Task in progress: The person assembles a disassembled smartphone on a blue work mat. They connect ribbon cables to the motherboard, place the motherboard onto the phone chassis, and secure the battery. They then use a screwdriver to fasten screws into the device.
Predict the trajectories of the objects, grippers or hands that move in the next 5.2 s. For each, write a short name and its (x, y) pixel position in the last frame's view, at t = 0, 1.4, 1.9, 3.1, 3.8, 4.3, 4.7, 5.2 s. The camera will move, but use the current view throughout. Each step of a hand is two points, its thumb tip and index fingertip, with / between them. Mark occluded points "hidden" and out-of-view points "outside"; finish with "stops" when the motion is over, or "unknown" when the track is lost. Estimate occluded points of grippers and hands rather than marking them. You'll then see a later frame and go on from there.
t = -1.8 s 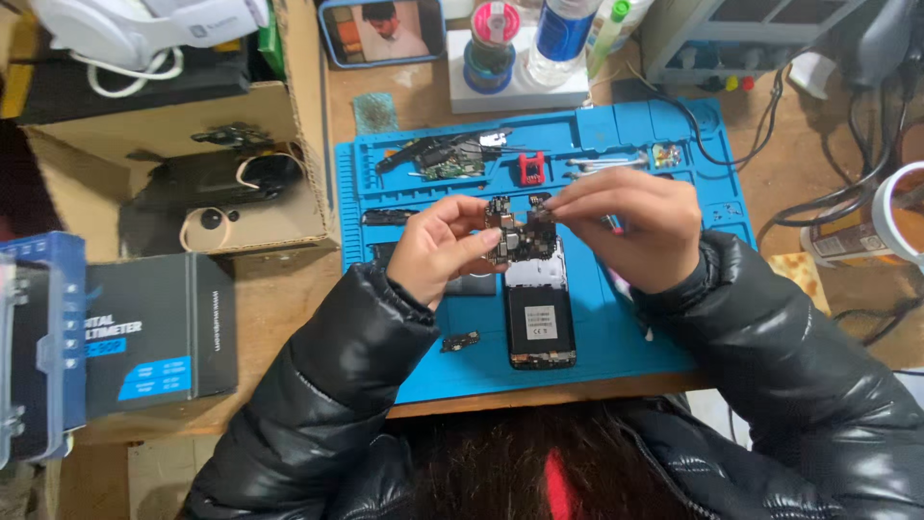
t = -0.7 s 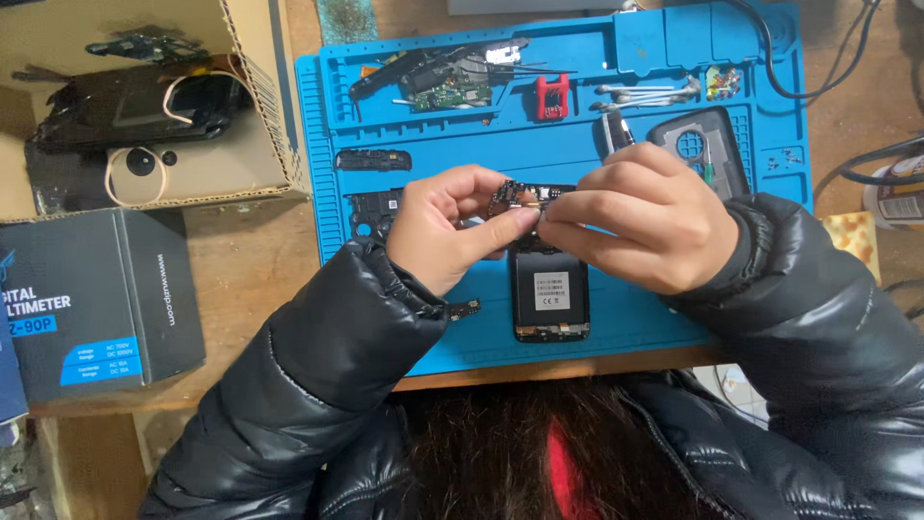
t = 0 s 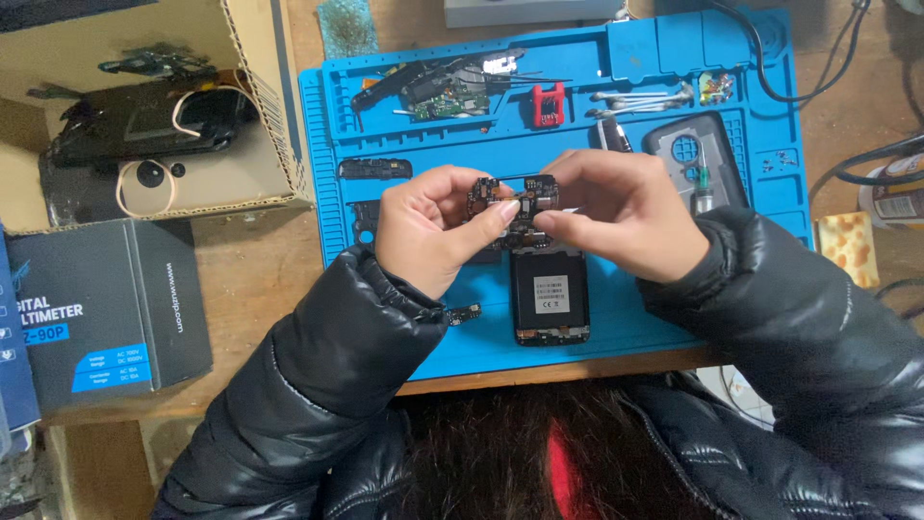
black smartphone motherboard: (517, 212) (528, 201) (532, 204) (523, 204) (552, 179) (534, 200) (527, 246) (518, 245)
left hand: (512, 211)/(504, 191) (521, 210)/(514, 176) (530, 217)/(522, 176) (509, 180)/(519, 182) (401, 301)/(412, 277) (452, 218)/(458, 227) (490, 228)/(502, 231) (497, 215)/(478, 242)
right hand: (539, 224)/(539, 202) (540, 205)/(538, 194) (548, 197)/(554, 192) (555, 184)/(543, 181) (586, 151)/(580, 153) (552, 173)/(556, 165) (552, 215)/(538, 219) (538, 219)/(516, 207)

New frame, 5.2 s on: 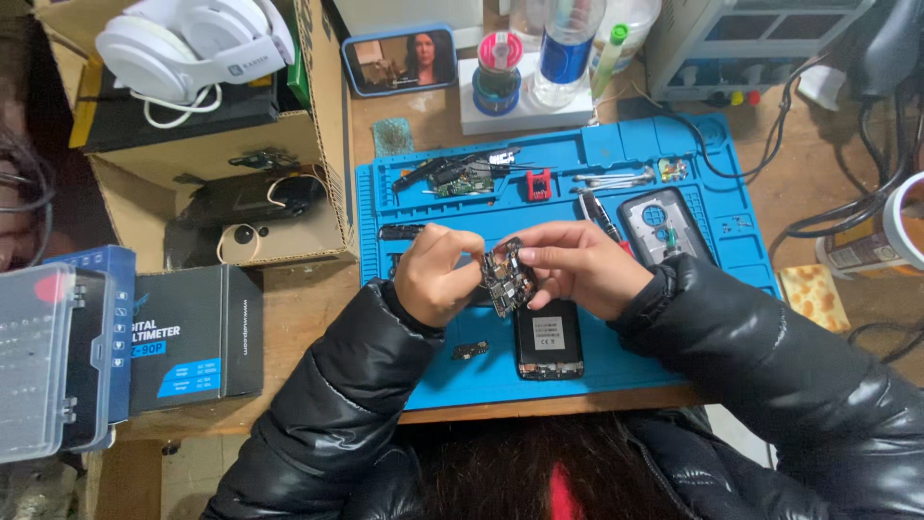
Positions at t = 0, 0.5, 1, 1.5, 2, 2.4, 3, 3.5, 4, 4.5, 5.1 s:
black smartphone motherboard: (507, 276) (504, 285) (516, 261) (516, 241) (517, 248) (511, 255) (512, 275) (510, 285) (506, 293) (507, 283) (508, 266)
left hand: (488, 250)/(477, 273) (485, 254)/(488, 266) (481, 228)/(481, 222) (487, 234)/(487, 227) (492, 239)/(492, 232) (501, 286)/(509, 283) (503, 301)/(522, 317) (506, 308)/(529, 324) (538, 328)/(536, 329) (525, 332)/(541, 316) (522, 289)/(519, 225)
right hand: (522, 258)/(506, 251) (520, 262)/(499, 250) (532, 241)/(518, 229) (545, 227)/(530, 218) (536, 245)/(534, 225) (555, 229)/(558, 210) (564, 291)/(561, 305) (548, 295)/(557, 308) (549, 294)/(545, 299) (539, 287)/(541, 270) (537, 267)/(541, 251)

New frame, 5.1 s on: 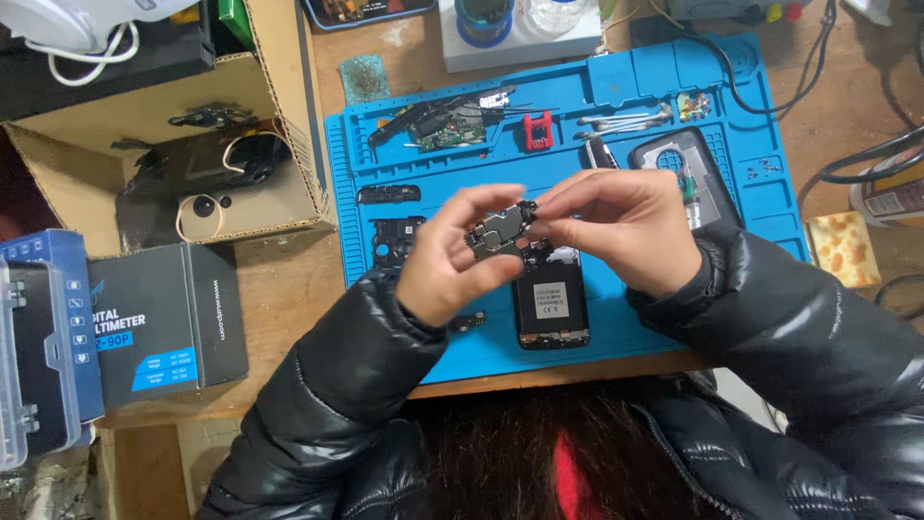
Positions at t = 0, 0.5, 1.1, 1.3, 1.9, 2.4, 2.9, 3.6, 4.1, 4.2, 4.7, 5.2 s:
black smartphone motherboard: (501, 233) (503, 239) (499, 246) (497, 245) (497, 246) (498, 245) (497, 245) (496, 243) (487, 248) (485, 248) (498, 240) (507, 206)
left hand: (518, 261)/(512, 181) (496, 216)/(522, 196) (514, 220)/(520, 202) (516, 221)/(522, 210) (518, 223)/(519, 207) (499, 211)/(517, 202) (521, 222)/(520, 207) (516, 215)/(513, 201) (509, 216)/(499, 230) (505, 213)/(496, 230) (492, 205)/(501, 222) (523, 231)/(507, 189)
right hand: (535, 232)/(540, 214) (527, 225)/(534, 210) (519, 233)/(525, 223) (521, 236)/(523, 224) (522, 235)/(529, 225) (526, 235)/(534, 225) (524, 237)/(531, 227) (523, 236)/(533, 224) (518, 246)/(526, 236) (515, 250)/(522, 238) (531, 231)/(546, 219) (542, 202)/(567, 191)

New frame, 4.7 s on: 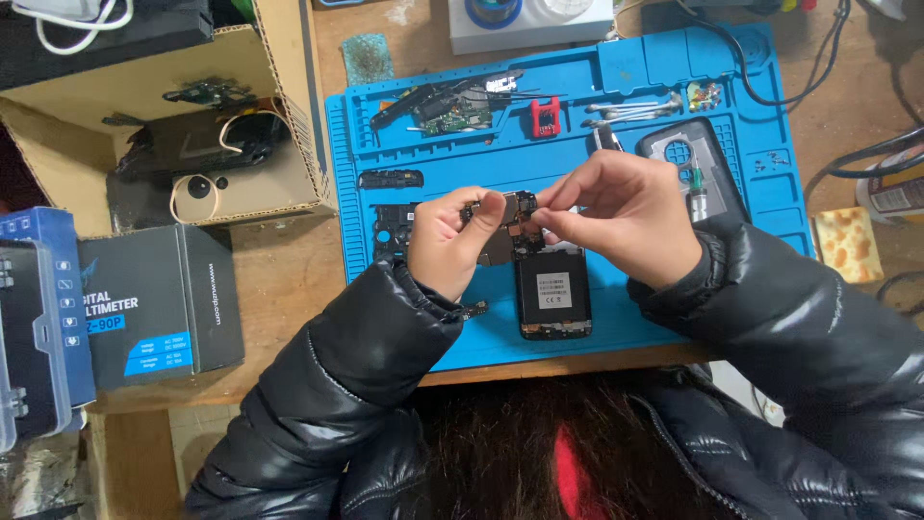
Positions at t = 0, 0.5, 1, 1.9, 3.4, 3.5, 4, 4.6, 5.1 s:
black smartphone motherboard: (505, 228) (515, 194) (520, 195) (539, 202) (552, 220) stops
left hand: (500, 193)/(508, 210) (530, 220)/(515, 177) (492, 201)/(508, 190) (526, 214)/(543, 211) (527, 218)/(533, 191) (528, 222)/(533, 191) (533, 282)/(534, 191) (532, 289)/(531, 192) (541, 236)/(526, 199)
right hand: (539, 220)/(554, 207) (551, 191)/(577, 180) (599, 138)/(557, 164) (569, 183)/(552, 148) (574, 206)/(575, 192) (574, 206)/(570, 190) (576, 240)/(569, 190) (585, 245)/(565, 193) (583, 238)/(564, 198)

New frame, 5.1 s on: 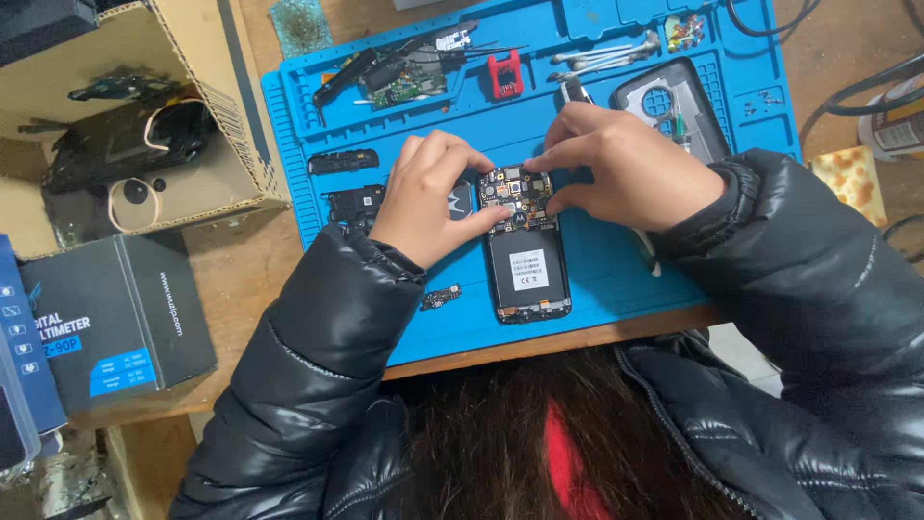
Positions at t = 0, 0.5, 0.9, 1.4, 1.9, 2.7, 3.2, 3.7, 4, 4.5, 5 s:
left hand: (507, 212)/(488, 172) (506, 212)/(484, 179) (507, 215)/(483, 183) (505, 217)/(484, 180) (498, 213)/(484, 177) (498, 220)/(484, 181) (501, 228)/(486, 179) (498, 228)/(486, 178) (499, 231)/(484, 177) (501, 231)/(482, 179) (490, 230)/(486, 177)
right hand: (554, 209)/(530, 167) (552, 203)/(531, 170) (546, 195)/(536, 177) (570, 221)/(530, 171) (585, 211)/(547, 211) (561, 229)/(547, 221) (566, 224)/(546, 216) (562, 223)/(549, 219) (558, 220)/(546, 220) (556, 223)/(549, 224) (560, 208)/(539, 208)

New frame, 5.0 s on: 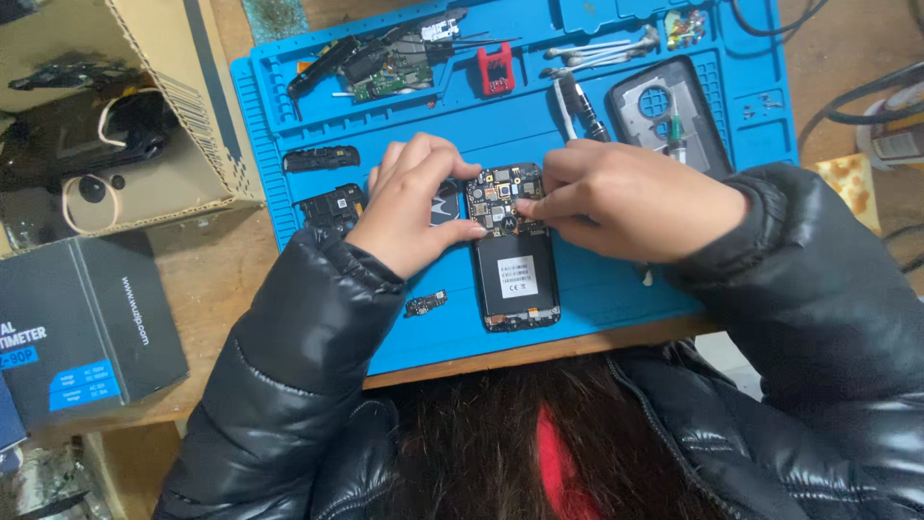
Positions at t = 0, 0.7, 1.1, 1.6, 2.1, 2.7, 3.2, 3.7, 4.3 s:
left hand: (478, 235)/(474, 180) (459, 236)/(466, 169) (459, 243)/(465, 170) (459, 231)/(467, 170) (466, 221)/(470, 176) (471, 224)/(468, 174) stops
right hand: (551, 216)/(529, 215) (521, 277)/(482, 238) (513, 281)/(479, 219) (518, 268)/(481, 228) (511, 253)/(488, 247) (525, 252)/(494, 248) (548, 246)/(483, 233) (530, 249)/(476, 223) (546, 236)/(477, 228)

